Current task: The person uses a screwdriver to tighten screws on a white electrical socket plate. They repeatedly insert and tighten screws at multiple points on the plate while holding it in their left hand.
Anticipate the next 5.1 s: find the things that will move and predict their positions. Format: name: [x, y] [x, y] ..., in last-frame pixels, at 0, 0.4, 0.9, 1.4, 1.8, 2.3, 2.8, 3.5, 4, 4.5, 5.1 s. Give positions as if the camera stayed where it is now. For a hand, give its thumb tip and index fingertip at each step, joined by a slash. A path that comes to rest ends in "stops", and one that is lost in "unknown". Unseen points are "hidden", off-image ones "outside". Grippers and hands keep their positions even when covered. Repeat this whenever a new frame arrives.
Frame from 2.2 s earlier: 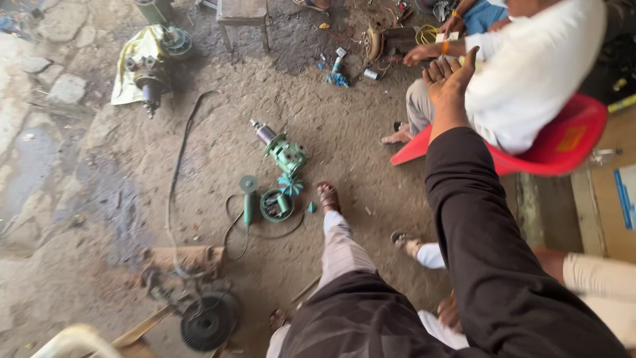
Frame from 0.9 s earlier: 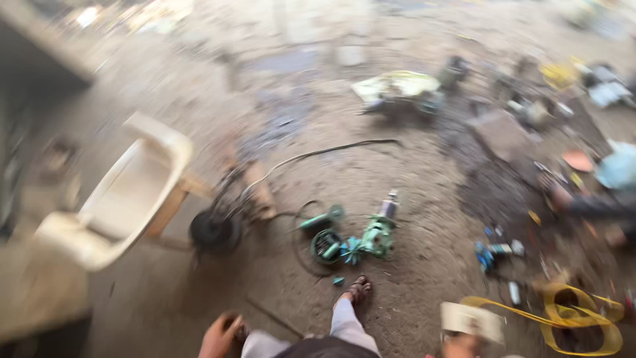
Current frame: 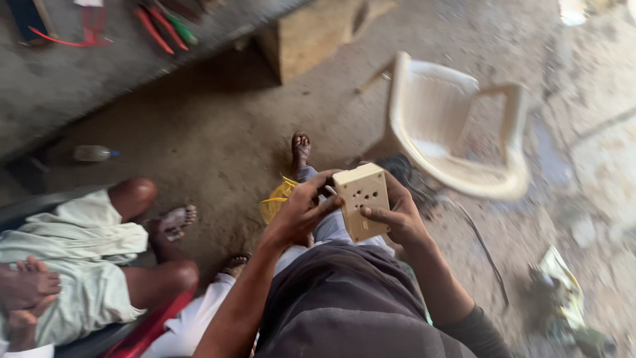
white socket box with yellow wire: [363, 202] [293, 108] [146, 65] [40, 14] [81, 32] [111, 55] [83, 32] [91, 29] [104, 48] [93, 43] [98, 46]
green-handled screwdriver: [177, 25] [177, 25] [177, 25] outside outside outside outside outside outside outside outside
left hand: [342, 200]/[342, 175] [268, 102]/[271, 92] [113, 64]/[123, 57] outside [49, 33]/[44, 11] [91, 43]/[94, 34] [49, 7]/[60, 15] [55, 2]/[66, 12] [69, 20]/[84, 31] [59, 18]/[79, 25] [65, 24]/[84, 29]
right hand: [365, 213]/[363, 169] [291, 107]/[282, 76] [176, 40]/[189, 28] outside outside outside outside outside outside outside outside

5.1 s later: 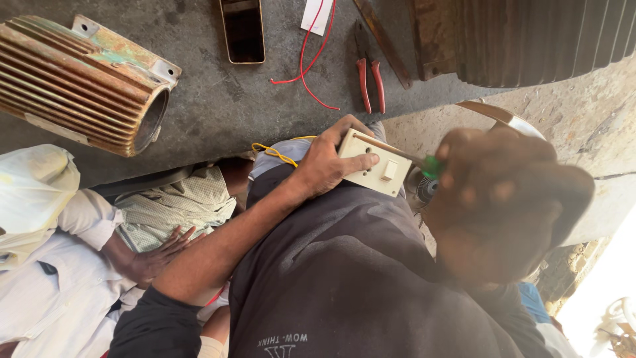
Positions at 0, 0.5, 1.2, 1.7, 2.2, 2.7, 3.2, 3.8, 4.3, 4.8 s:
white socket box with yellow wire: [375, 163] [375, 159] [373, 159] [373, 159] [375, 166] [375, 163] [368, 156] [367, 150] stops
green-handled screwdriver: [429, 165] [425, 141] [401, 153] [417, 157] [424, 168] [433, 157] [412, 131] [404, 105] [406, 76] [400, 68]
left hand: [375, 160]/[367, 140] [374, 154]/[366, 137] [378, 157]/[369, 140] [374, 154]/[366, 134] [376, 161]/[366, 143] [374, 159]/[367, 139] [369, 150]/[359, 135] [367, 144]/[358, 130] [365, 142]/[355, 130] [363, 140]/[353, 129]
right hand: [559, 224]/[492, 220] [545, 170]/[487, 159] [497, 206]/[463, 221] [552, 193]/[481, 203] [567, 212]/[490, 214] [530, 193]/[480, 154] [435, 125]/[463, 98] [409, 105]/[431, 57] [415, 64]/[455, 12] [414, 47]/[443, 9]

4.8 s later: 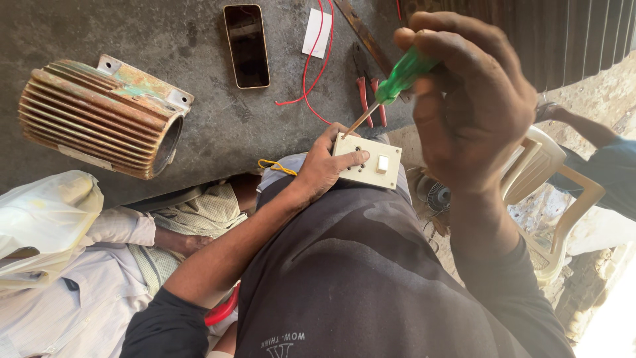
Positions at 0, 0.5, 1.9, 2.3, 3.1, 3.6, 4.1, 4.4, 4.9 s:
white socket box with yellow wire: [367, 161] [367, 161] [365, 158] [364, 159] [364, 159] [364, 158] [346, 140] [346, 140] [340, 155]
green-handled screwdriver: [389, 89] [407, 98] [393, 99] [391, 96] [392, 95] [447, 90] [518, 112] [502, 109] [480, 118]
left hand: [366, 154]/[356, 144] [367, 155]/[357, 144] [364, 150]/[354, 141] [362, 150]/[350, 143] [363, 151]/[349, 143] [363, 151]/[357, 138] [346, 134]/[338, 121] [343, 137]/[334, 122] [338, 152]/[330, 134]
right hand: [400, 70]/[422, 37] [388, 89]/[439, 18] [394, 87]/[434, 29] [407, 83]/[439, 25] [398, 91]/[441, 36] [467, 71]/[542, 18] [592, 96]/outside [560, 99]/[631, 80] [517, 111]/[580, 88]

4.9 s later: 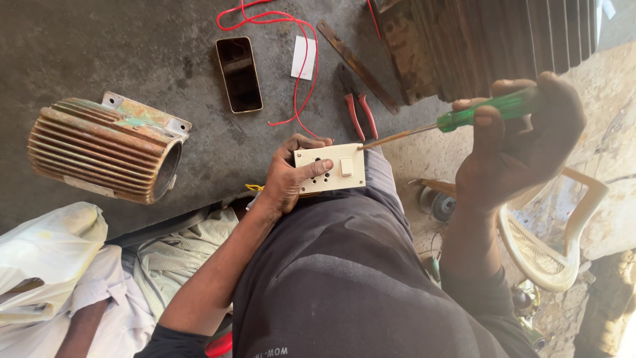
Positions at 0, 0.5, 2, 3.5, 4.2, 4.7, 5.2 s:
white socket box with yellow wire: [330, 168] [337, 182] stops
green-handled screwdriver: [452, 120] [433, 174] [399, 179] [401, 172] [410, 172] [413, 171] [417, 165]
left hand: [327, 165]/[319, 149] [336, 177]/[329, 163] [329, 177]/[330, 164] [330, 176]/[333, 164] [329, 175]/[339, 164] stops
right hand: [484, 111]/[541, 85] [471, 177]/[489, 161] [485, 194]/[447, 210] [487, 174]/[452, 194] [505, 181]/[467, 204] [432, 180]/[449, 165] [437, 174]/[456, 156]

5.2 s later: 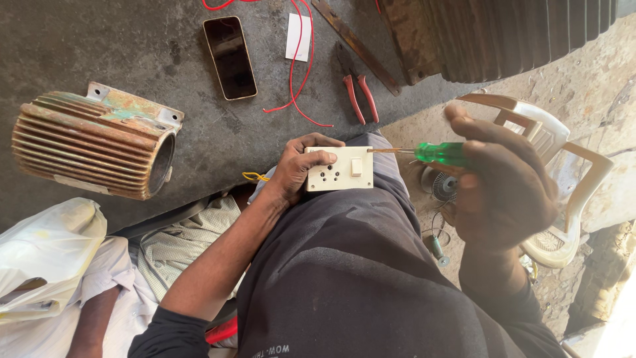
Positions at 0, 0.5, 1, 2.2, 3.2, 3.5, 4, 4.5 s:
green-handled screwdriver: [425, 152] [421, 150] [418, 142] [423, 128] stops
right hand: [448, 161]/[469, 142] [451, 153]/[465, 140] [449, 151]/[472, 121] [425, 133]/[449, 106] [435, 136]/[455, 110] [446, 135]/[465, 108] [436, 127]/[458, 101] [437, 126]/[465, 106]

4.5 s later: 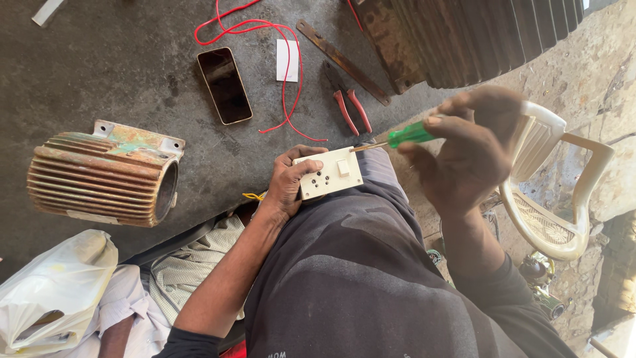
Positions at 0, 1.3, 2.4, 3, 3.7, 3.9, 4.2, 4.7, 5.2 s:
green-handled screwdriver: [397, 138] [399, 119] [344, 139] [344, 139] [330, 72] [327, 99] [317, 144] [332, 107] [355, 112]
right hand: [411, 133]/[434, 113] [420, 113]/[441, 66] [339, 151]/[349, 143] [343, 149]/[340, 139] [315, 82]/[319, 72] [315, 117]/[314, 108] [305, 158]/[305, 149] [315, 116]/[311, 103] [416, 46]/[383, 87]

